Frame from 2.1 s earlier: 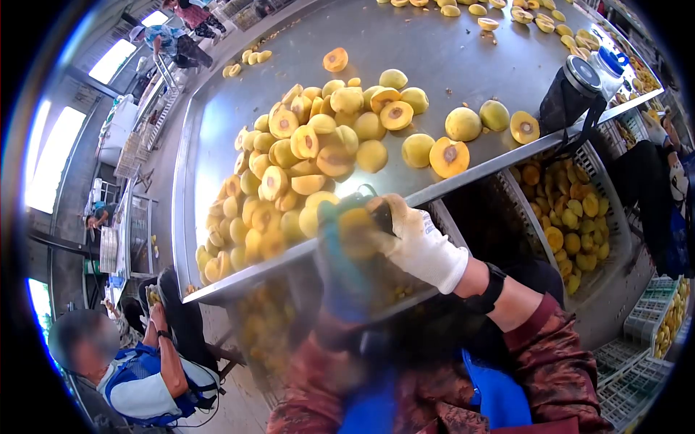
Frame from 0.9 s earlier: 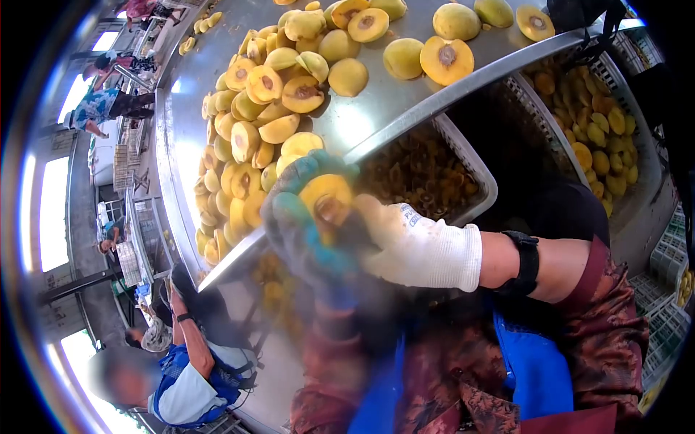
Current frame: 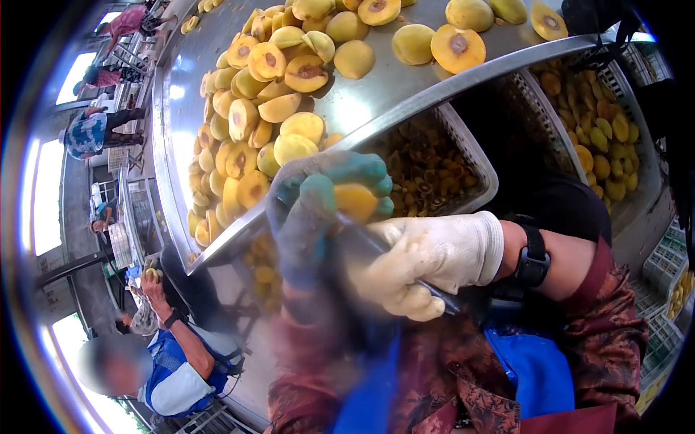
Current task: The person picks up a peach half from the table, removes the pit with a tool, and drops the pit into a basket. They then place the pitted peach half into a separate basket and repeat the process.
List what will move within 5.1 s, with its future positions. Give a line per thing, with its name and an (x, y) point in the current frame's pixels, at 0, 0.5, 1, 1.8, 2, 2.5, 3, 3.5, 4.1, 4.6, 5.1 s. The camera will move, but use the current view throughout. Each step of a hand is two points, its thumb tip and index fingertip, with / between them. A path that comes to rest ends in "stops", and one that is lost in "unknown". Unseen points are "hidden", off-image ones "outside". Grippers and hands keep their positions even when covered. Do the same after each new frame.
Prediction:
yellow peach half: (353, 202) (307, 217) hidden hidden hidden hidden hidden hidden hidden hidden hidden
yellow peach half: (458, 48) (458, 48) (458, 48) (455, 51) (370, 53) (326, 147) (328, 167) (328, 182) (339, 219) (277, 233) (241, 297)
yellow peach half: (414, 44) (414, 44) (414, 44) (404, 64) (401, 70) (393, 72) stops
dark-handled pitting tool: (375, 245) (347, 263) hidden hidden hidden (379, 170) (367, 191) (355, 222) (364, 265) (330, 270) hidden
left hand: (301, 184)/(352, 164) (243, 197)/(297, 161) (233, 285)/(217, 268) (447, 55)/(448, 17) (359, 48)/(355, 31) (267, 136)/(317, 105) (296, 168)/(303, 119) (285, 186)/(322, 135) (291, 228)/(340, 163) (222, 237)/(250, 181) (225, 296)/(212, 283)
right hand: (369, 294)/(384, 287) (339, 293)/(338, 270) (406, 213)/(405, 209) (431, 245)/(420, 233) (422, 195)/(420, 180) (377, 199)/(389, 168) (369, 209)/(375, 186) (358, 264)/(357, 236) (362, 311)/(395, 300) (333, 284)/(324, 259) (400, 214)/(394, 210)

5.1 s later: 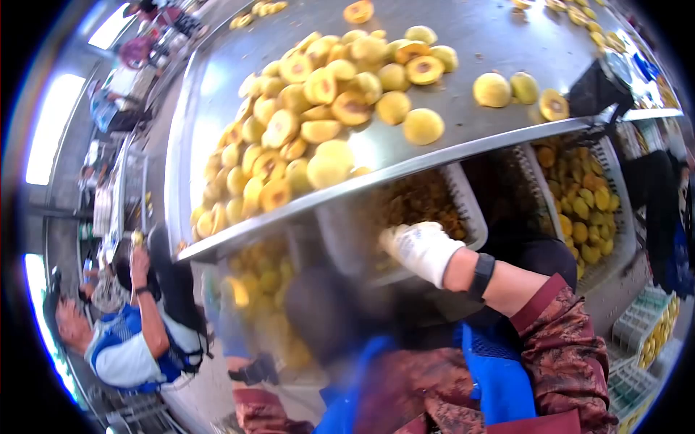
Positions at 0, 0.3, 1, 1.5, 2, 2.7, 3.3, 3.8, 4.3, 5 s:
yellow peach half: (424, 126) (424, 126) (366, 134) (363, 199) (370, 218) (377, 198) (374, 205) (358, 222) (354, 237) (342, 228)
dark-handled pitting tool: hidden hidden hidden (394, 210) (387, 239) (386, 230) (384, 244) (378, 261) (372, 276) (363, 270)
left hand: (223, 285)/(211, 271) (357, 176)/(342, 125) (329, 113)/(366, 107) (322, 165)/(366, 156) (373, 195)/(375, 177) (354, 167)/(378, 157) (381, 188)/(382, 174) (382, 225)/(385, 202) (380, 249)/(386, 223) (358, 237)/(372, 208)
right hand: (403, 246)/(399, 242) (411, 252)/(408, 248) (416, 228)/(415, 208) (392, 228)/(401, 209) (380, 259)/(389, 236) (373, 250)/(375, 233) (374, 268)/(370, 248) (367, 291)/(381, 286) (363, 310)/(380, 304) (357, 298)/(375, 298)

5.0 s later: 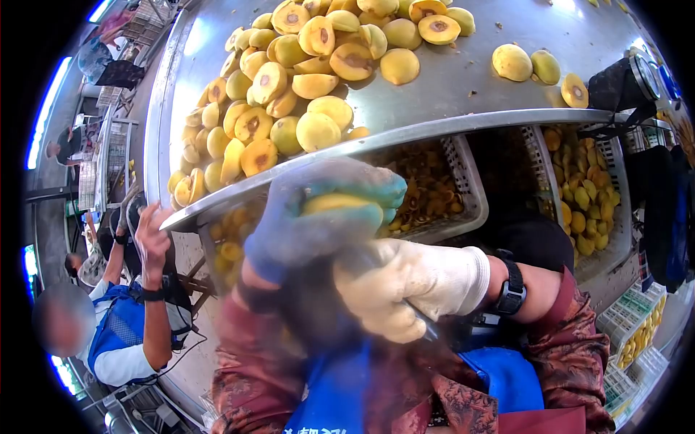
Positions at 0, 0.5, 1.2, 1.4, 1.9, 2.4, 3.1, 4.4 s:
yellow peach half: (318, 131) (318, 131) (318, 131) (318, 131) (301, 124) (314, 163) (333, 189) (354, 176)
dark-handled pitting tool: (367, 264) (341, 248) (356, 208) (361, 195) (373, 163) (365, 180) (355, 207) (354, 217)
left hand: (362, 219)/(379, 181) (311, 184)/(340, 164) (227, 264)/(214, 247) (267, 191)/(239, 161) (290, 108)/(297, 93) (278, 129)/(320, 108) (305, 148)/(337, 143) (330, 159)/(352, 133)
right hand: (360, 300)/(381, 299) (336, 276)/(329, 244) (401, 217)/(395, 213) (394, 207)/(391, 203) (363, 183)/(375, 159) (355, 202)/(370, 173) (361, 192)/(365, 211) (346, 251)/(342, 224)

